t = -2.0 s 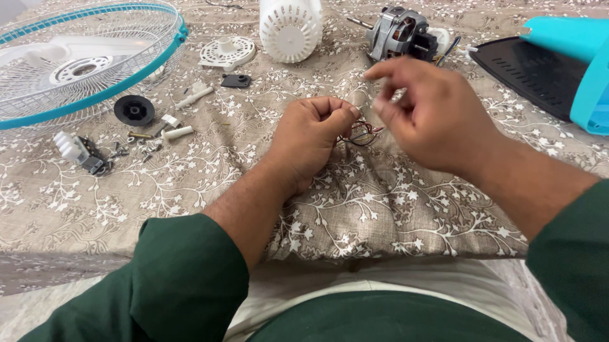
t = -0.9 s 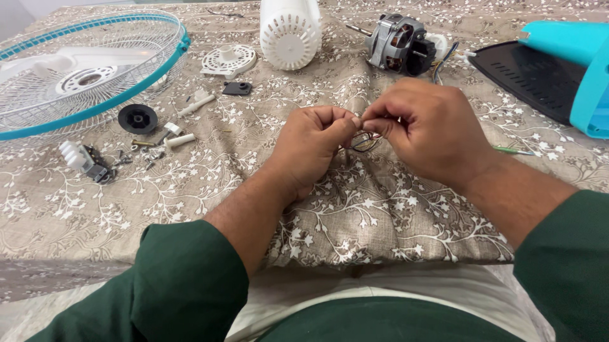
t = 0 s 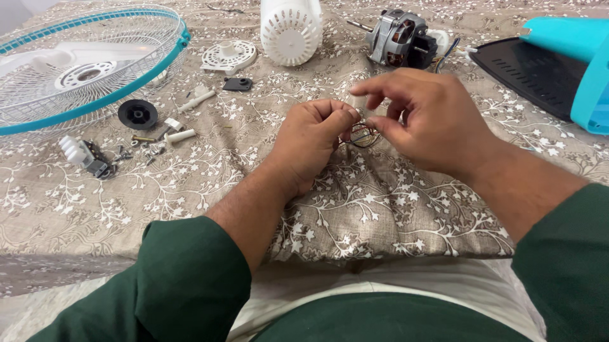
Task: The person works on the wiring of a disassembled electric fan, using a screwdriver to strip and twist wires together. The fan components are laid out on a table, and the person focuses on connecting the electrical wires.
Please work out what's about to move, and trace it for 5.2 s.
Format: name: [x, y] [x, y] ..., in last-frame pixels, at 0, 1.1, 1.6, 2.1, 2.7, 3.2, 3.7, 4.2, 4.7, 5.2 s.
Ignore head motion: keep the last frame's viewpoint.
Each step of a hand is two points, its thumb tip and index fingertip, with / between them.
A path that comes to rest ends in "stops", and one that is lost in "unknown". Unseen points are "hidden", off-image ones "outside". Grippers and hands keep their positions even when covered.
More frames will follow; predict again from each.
left hand: [354, 112]/[356, 125] [357, 113]/[357, 128] [359, 115]/[360, 127] [358, 114]/[360, 126] [359, 115]/[361, 128] [359, 114]/[361, 126] [341, 99]/[346, 107] [324, 110]/[303, 88] [320, 126]/[303, 100] [336, 86]/[346, 92]
right hand: [373, 120]/[360, 92] [366, 125]/[363, 103] [388, 92]/[386, 105] [369, 112]/[375, 115] [380, 73]/[386, 119] [366, 104]/[373, 109] [375, 95]/[383, 101] [357, 121]/[356, 119] [380, 105]/[380, 108] [372, 122]/[371, 116]

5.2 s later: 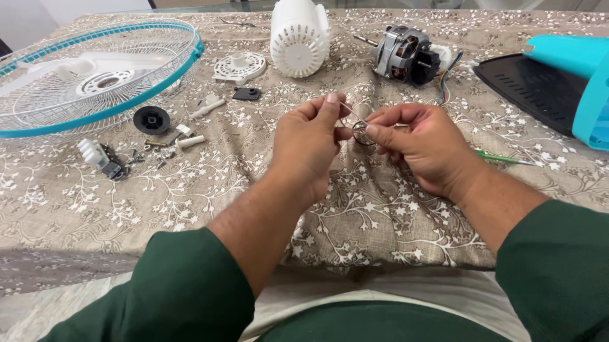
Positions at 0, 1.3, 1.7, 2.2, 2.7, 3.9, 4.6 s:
bundle of multicolored motor wires: [364, 134] [369, 143] [370, 146] [366, 147] [368, 145] [372, 146] [372, 137]
left hand: [339, 95]/[348, 100] [359, 125]/[363, 135] [363, 129]/[362, 137] [363, 128]/[362, 139] [364, 128]/[364, 137] [293, 106]/[297, 104] [315, 110]/[308, 138]
right hand: [374, 130]/[373, 124] [381, 115]/[384, 103] [376, 128]/[382, 129] [370, 118]/[356, 118] [377, 129]/[377, 132] [380, 156]/[382, 145] [381, 148]/[386, 142]

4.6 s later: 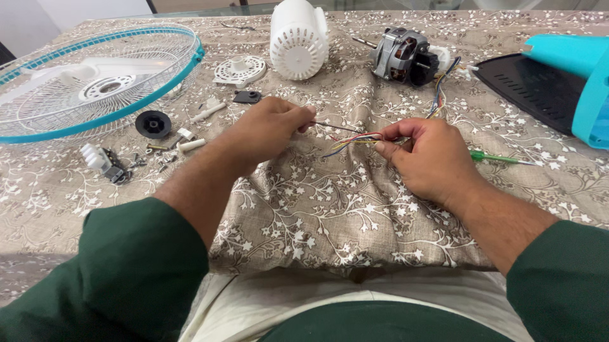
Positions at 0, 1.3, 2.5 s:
bundle of multicolored motor wires: [369, 137] [364, 157] [369, 162]
left hand: [312, 110]/[306, 138] [338, 120]/[336, 131] [349, 146]/[348, 146]
right hand: [379, 148]/[384, 142] [380, 162]/[367, 143] [369, 131]/[373, 128]

